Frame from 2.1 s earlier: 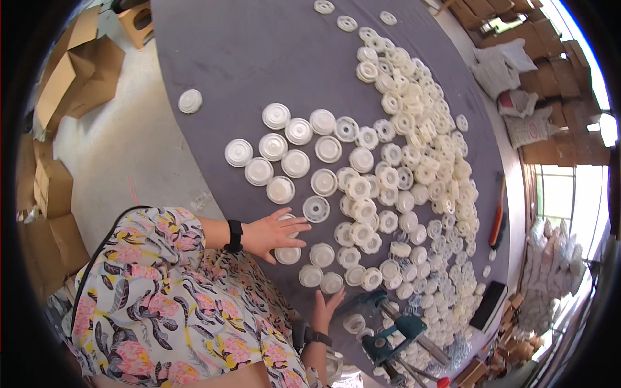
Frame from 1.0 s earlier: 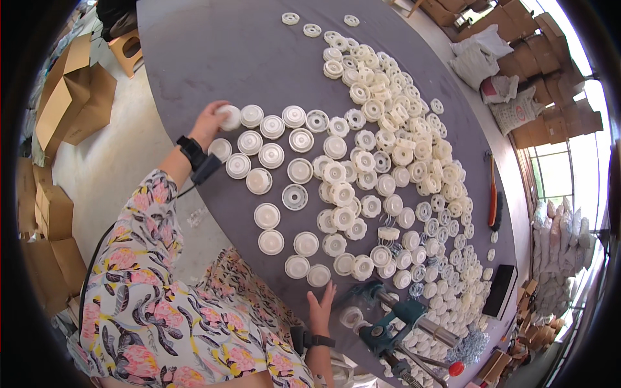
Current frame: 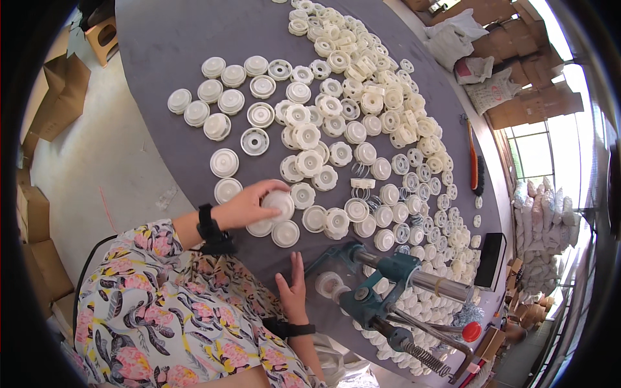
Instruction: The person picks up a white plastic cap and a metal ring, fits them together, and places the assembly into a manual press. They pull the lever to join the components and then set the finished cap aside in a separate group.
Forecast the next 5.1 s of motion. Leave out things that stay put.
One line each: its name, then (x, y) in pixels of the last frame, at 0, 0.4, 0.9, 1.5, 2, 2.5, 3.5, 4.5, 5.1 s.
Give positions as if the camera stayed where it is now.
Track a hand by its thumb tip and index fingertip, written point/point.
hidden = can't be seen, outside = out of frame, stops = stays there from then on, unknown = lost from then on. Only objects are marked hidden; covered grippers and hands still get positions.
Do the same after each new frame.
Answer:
white plastic cap: (278, 206) (291, 277) (302, 299) (321, 298) (323, 293) (333, 285) stops
metal press lever with red knob: (441, 327) (441, 327) (441, 327) (441, 327) (441, 327) (441, 327) (441, 327) (441, 327) (436, 311)
left hand: (278, 213)/(287, 189) (279, 278)/(301, 277) (291, 306)/(311, 277) (320, 294)/(330, 271) (320, 293)/(332, 268) (330, 288)/(341, 263) (331, 290)/(343, 260) (333, 293)/(345, 263) (330, 289)/(342, 260)
right hand: (278, 275)/(297, 254) (308, 266)/(284, 261) (307, 286)/(314, 273) (333, 286)/(339, 277) (332, 286)/(342, 279) (340, 284)/(342, 276) (351, 290)/(356, 282) (459, 334)/(479, 322) (493, 316)/(514, 309)

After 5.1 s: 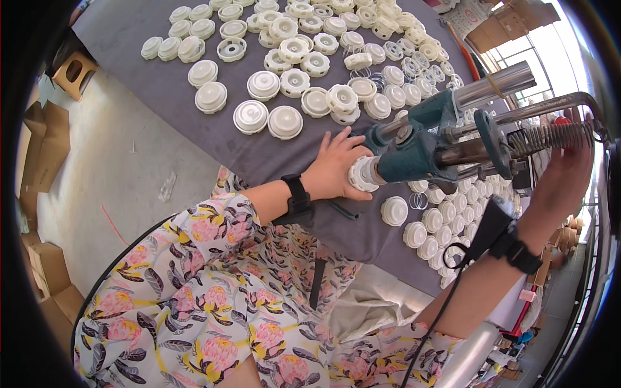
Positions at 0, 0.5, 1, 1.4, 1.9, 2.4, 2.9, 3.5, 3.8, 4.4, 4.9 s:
white plastic cap: (363, 174) (364, 173) (368, 170) (359, 175) (358, 174) (370, 180) (369, 188) (369, 190) stops
metal press lever with red knob: (514, 155) (486, 233) (406, 242) (405, 245) (414, 256) (419, 262) (408, 253) (408, 259) (412, 260) (412, 266) (411, 258)
left hand: (364, 199)/(369, 156) (366, 198)/(369, 156) (365, 199)/(372, 156) (353, 202)/(374, 161) (356, 203)/(371, 158) (361, 207)/(381, 165) (363, 215)/(381, 174) (360, 218)/(383, 178) (368, 223)/(386, 182) (362, 214)/(383, 173) (365, 221)/(381, 179)
right hand: (575, 142)/(588, 132) (547, 254)/(568, 241) (374, 281)/(397, 252) (365, 274)/(360, 255) (383, 282)/(374, 270) (377, 287)/(371, 281) (367, 267)/(360, 263) (365, 278)/(357, 272) (369, 274)/(361, 269) (368, 284)/(359, 278) (369, 267)/(362, 263)

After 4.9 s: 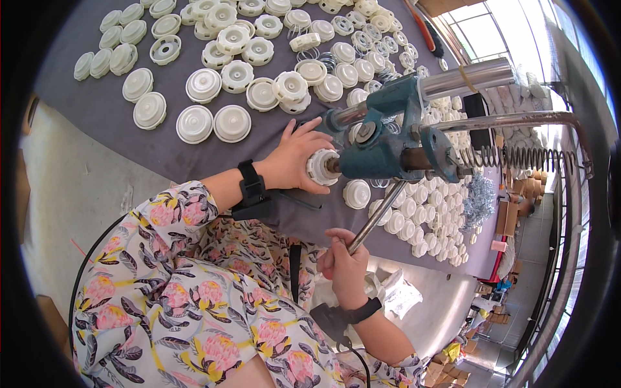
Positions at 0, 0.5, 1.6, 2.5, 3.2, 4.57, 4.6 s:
white plastic cap: (323, 167) (323, 164) (309, 121) (231, 86) stops
white plastic cap: (123, 58) (123, 58) (123, 58) (145, 60) (193, 103) (319, 145) (318, 146)
metal press lever with red knob: (375, 219) (376, 213) (450, 170) (463, 125) (468, 100) stops
left hand: (322, 193)/(329, 150) (326, 186)/(328, 147) (315, 147)/(308, 104) (156, 74)/(163, 54) (271, 122)/(277, 77) (318, 178)/(322, 136) (317, 177)/(321, 136)
right hand: (335, 236)/(327, 233) (336, 236)/(327, 234) (547, 161)/(523, 199) (511, 116)/(499, 92) (318, 154)/(309, 138) (325, 169)/(329, 158) (325, 172)/(330, 160)

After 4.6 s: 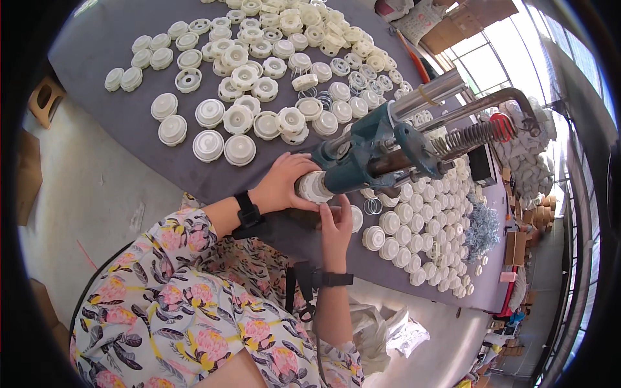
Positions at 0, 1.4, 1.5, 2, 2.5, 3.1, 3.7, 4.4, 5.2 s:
metal press lever with red knob: (451, 154) (451, 154) (451, 154) (451, 154) (445, 186) (351, 239) (355, 233) (361, 237) (360, 238)
right hand: (322, 206)/(329, 194) (304, 200)/(327, 187) (304, 199)/(325, 186) (427, 205)/(438, 194) (510, 150)/(513, 127) (342, 265)/(361, 245) (328, 248)/(328, 243) (327, 254)/(323, 251) (327, 259)/(323, 256)

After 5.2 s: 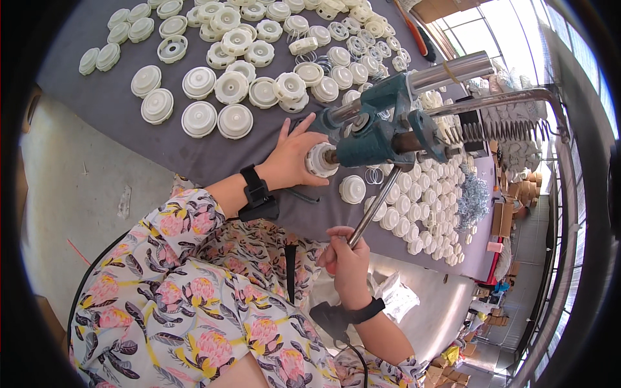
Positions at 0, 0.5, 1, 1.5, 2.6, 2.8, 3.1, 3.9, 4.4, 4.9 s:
metal press lever with red knob: (370, 211) (374, 221) (373, 218) (377, 223) (373, 218) stops
right hand: (334, 235)/(329, 232) (334, 244)/(328, 242) (336, 243)/(331, 240) (340, 252)/(334, 248) (335, 247)/(328, 244) (334, 247)/(328, 243) (333, 243)/(326, 241) (333, 240)/(328, 237) (336, 248)/(329, 246) (334, 239)/(329, 237)

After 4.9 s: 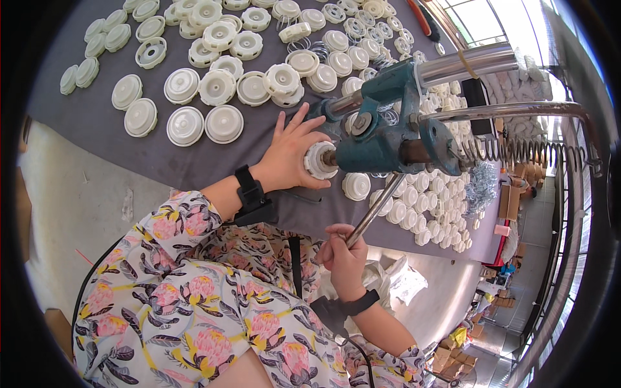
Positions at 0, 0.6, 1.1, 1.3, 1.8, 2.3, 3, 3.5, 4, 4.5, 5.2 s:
white plastic cap: (320, 160) (319, 161) (310, 131) (246, 82) stops
white plastic cap: (117, 38) (117, 38) (117, 38) (117, 38) (133, 36) (136, 36) (157, 8) (310, 169) (315, 166) (316, 149) (312, 149)
metal press lever with red knob: (371, 214) (358, 200) (442, 185) (456, 180) (486, 152) (462, 111) (469, 110) stops
left hand: (322, 184)/(325, 143) (322, 185)/(324, 142) (315, 151)/(308, 107) (250, 70)/(232, 27) (143, 54)/(144, 27) (145, 48)/(140, 35) (160, 10)/(164, 10) (304, 161)/(303, 143) (310, 180)/(315, 133) (308, 172)/(315, 131) (307, 180)/(322, 135)
right hand: (332, 233)/(327, 230) (329, 206)/(331, 198) (532, 189)/(502, 206) (546, 153)/(520, 172) (556, 121)/(540, 128) (497, 94)/(485, 79) (378, 197)/(371, 187) (308, 170)/(314, 155) (324, 161)/(323, 151) (304, 163)/(322, 144) (447, 177)/(458, 165)

